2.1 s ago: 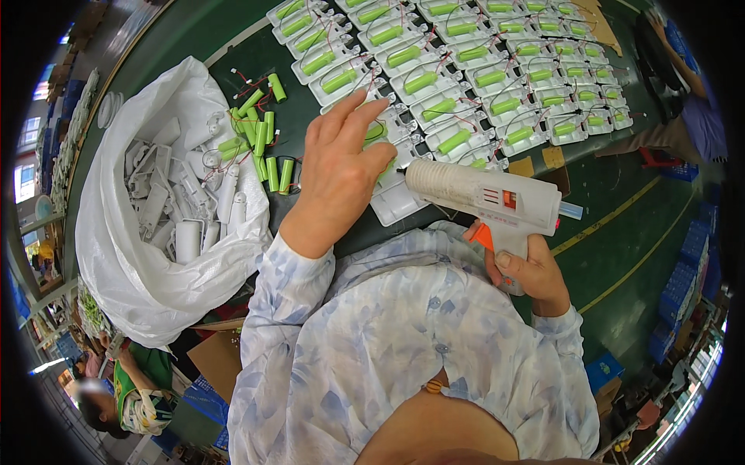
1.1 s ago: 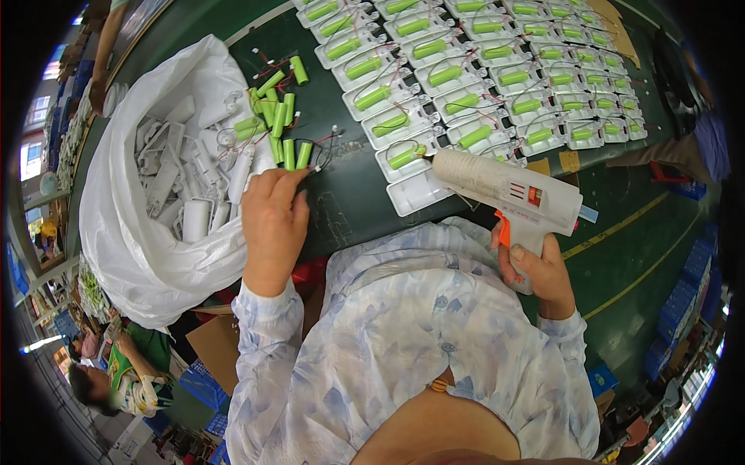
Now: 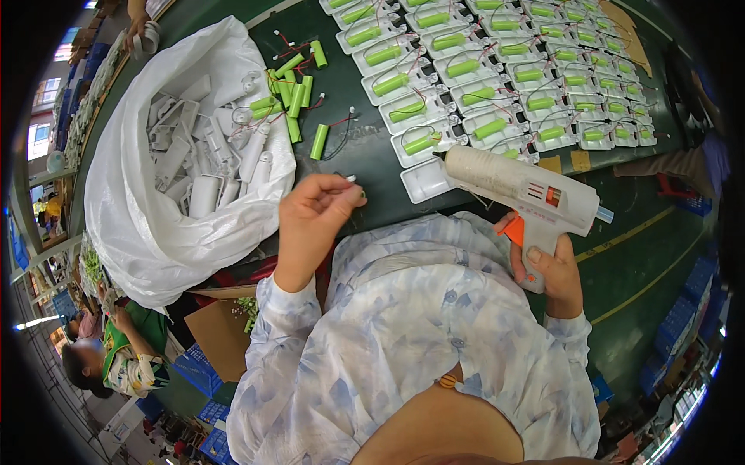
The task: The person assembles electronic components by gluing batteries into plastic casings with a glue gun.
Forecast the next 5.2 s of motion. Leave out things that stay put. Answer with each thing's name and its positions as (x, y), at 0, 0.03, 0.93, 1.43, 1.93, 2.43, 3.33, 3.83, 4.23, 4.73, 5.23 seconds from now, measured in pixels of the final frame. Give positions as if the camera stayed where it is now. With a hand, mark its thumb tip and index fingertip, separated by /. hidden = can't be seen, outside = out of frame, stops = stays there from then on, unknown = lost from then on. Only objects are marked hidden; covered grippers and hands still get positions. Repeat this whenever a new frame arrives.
white hot glue gun: (533, 195) (535, 198) (534, 225) (539, 228) (546, 231) (547, 226) (533, 228) (506, 225) (657, 235) (684, 134) (672, 98)
green battery with wires: hidden hidden hidden (423, 187) (434, 175) (421, 181) (425, 177) (419, 184) (427, 180) stops
left hand: (352, 189)/(351, 182) (355, 193)/(353, 184) (371, 205)/(378, 186) (422, 174)/(439, 166) (429, 172)/(448, 156) (412, 208)/(405, 168) (419, 198)/(409, 156) (404, 201)/(400, 159) (389, 179)/(395, 131) (554, 33)/(580, 25) (581, 12)/outside
right hand: (531, 252)/(516, 214) (532, 254)/(516, 216) (527, 272)/(515, 239) (530, 278)/(517, 234) (531, 277)/(516, 242) (533, 271)/(517, 240) (520, 276)/(511, 245) (495, 271)/(483, 250) (636, 261)/(623, 216) (676, 134)/(667, 126) (677, 115)/(674, 118)

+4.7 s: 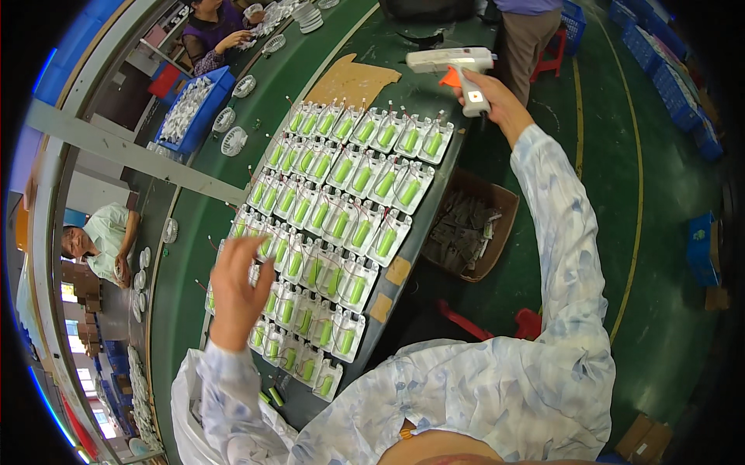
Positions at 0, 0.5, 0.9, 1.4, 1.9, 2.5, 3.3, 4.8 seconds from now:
white hot glue gun: (458, 64) (451, 88) stops
bunch of white casings with green batteries: (367, 130) (367, 130) (374, 125) (351, 113) (463, 138) (482, 236) hidden hidden
bunch of white casings with green batteries: (345, 170) (345, 170) (345, 170) (345, 170) (345, 170) (345, 170) (323, 150) hidden
left hand: (269, 260)/(265, 239) (316, 128)/(284, 110) (328, 120)/(293, 111) (347, 104)/(327, 104) (459, 122)/(439, 101) (379, 142)/(375, 132) (303, 134)/(282, 140) (281, 192)/(251, 169)
right hand: (463, 70)/(456, 76) (443, 59)/(450, 58) (426, 134)/(442, 114) (359, 98)/(378, 97) (491, 121)/(477, 115) (497, 220)/(495, 219) (325, 142)/(329, 146) (427, 244)/(418, 230)

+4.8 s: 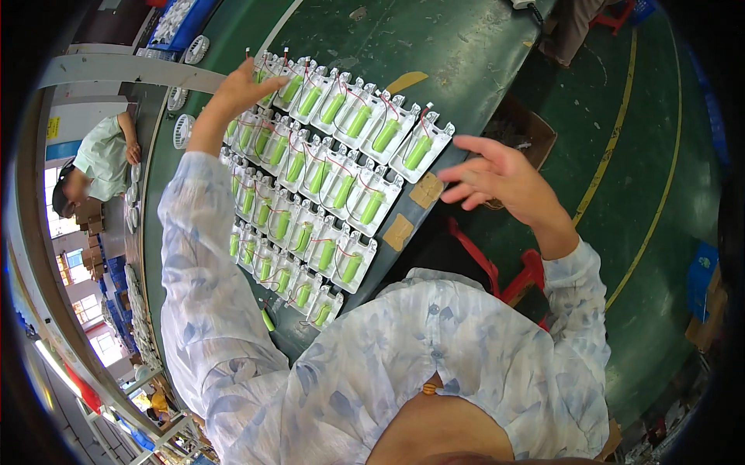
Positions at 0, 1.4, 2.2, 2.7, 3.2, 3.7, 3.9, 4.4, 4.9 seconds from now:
bunch of white casings with green batteries: (342, 114) (520, 176) hidden hidden hidden hidden hidden hidden hidden
bunch of white casings with green batteries: (309, 172) hidden (314, 165) (299, 133) (530, 183) (512, 171) hidden hidden hidden
bunch of white casings with green batteries: (291, 230) (291, 230) (291, 230) (291, 230) (291, 230) (291, 230) (291, 230) (304, 204) (291, 213)
left hand: (286, 80)/(252, 55) (542, 156)/(531, 122) (267, 112)/(235, 102) (303, 101)/(300, 102) (536, 199)/(499, 147) (367, 134)/(366, 124) (232, 157)/(217, 141) (231, 152)/(209, 141) (248, 154)/(229, 145)
right hand: (470, 168)/(457, 145) (548, 167)/(529, 158) (415, 201)/(408, 183) (306, 124)/(328, 107) (552, 184)/(537, 159) (530, 157)/(523, 159) (489, 198)/(477, 192) (383, 271)/(363, 253) (359, 264)/(380, 222)

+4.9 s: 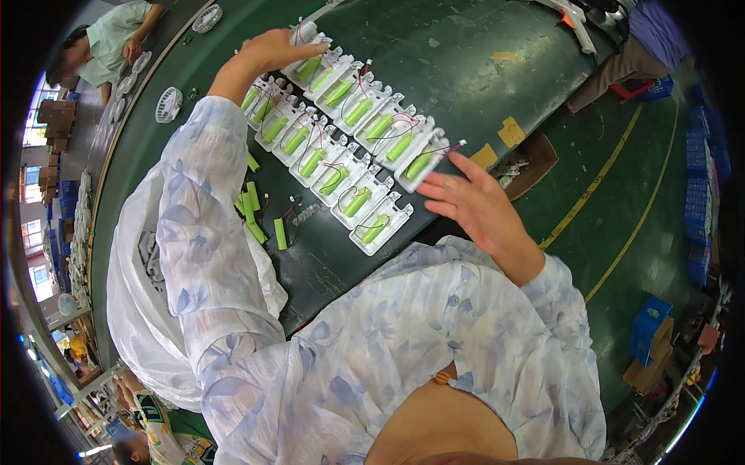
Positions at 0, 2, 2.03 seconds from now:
left hand: (328, 51)/(294, 44) (224, 87)/(206, 94) (227, 85)/(208, 93)
right hand: (448, 175)/(449, 157) (382, 249)/(368, 211) (369, 255)/(352, 215)

